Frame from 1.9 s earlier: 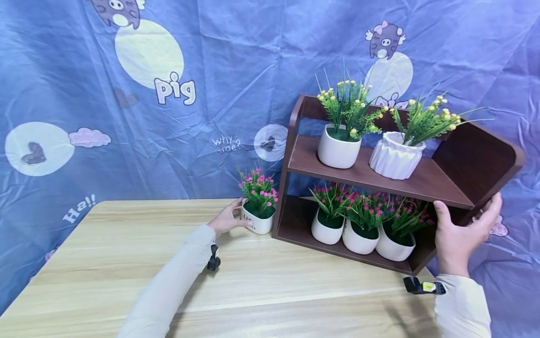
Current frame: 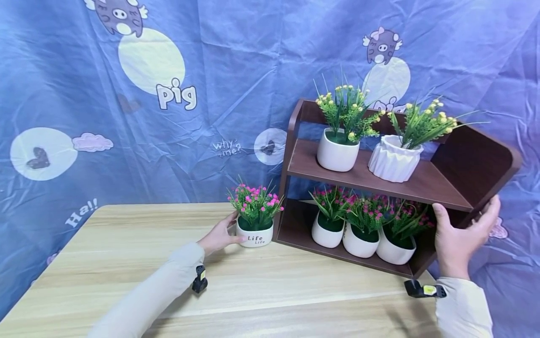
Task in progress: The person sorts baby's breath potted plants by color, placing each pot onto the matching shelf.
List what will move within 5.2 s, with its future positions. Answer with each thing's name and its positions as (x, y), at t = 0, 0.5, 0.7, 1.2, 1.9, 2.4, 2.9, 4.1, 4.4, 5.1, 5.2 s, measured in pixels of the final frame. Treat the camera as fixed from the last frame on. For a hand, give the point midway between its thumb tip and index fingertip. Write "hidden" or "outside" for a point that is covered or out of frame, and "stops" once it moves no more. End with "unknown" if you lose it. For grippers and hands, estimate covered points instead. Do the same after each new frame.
white pot with pink baby's breath: (255, 222) (255, 221) (255, 221) (255, 223) (262, 238) (284, 239) (292, 232) (296, 223) stops
left hand: (246, 226) (248, 226) (248, 226) (250, 229) (257, 244) (279, 248) (290, 242) (299, 237) (297, 237) (292, 252) (294, 254)

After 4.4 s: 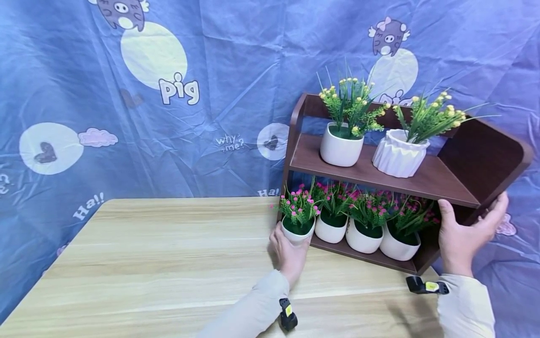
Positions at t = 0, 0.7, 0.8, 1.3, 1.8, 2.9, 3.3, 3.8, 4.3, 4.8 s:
white pot with pink baby's breath: (298, 219) (299, 222) (299, 222) (300, 222) (300, 217) (301, 209) stops
left hand: (299, 233) (295, 248) (296, 249) (301, 253) (304, 248) (314, 240) (320, 237) (326, 233) (327, 236) (332, 243)

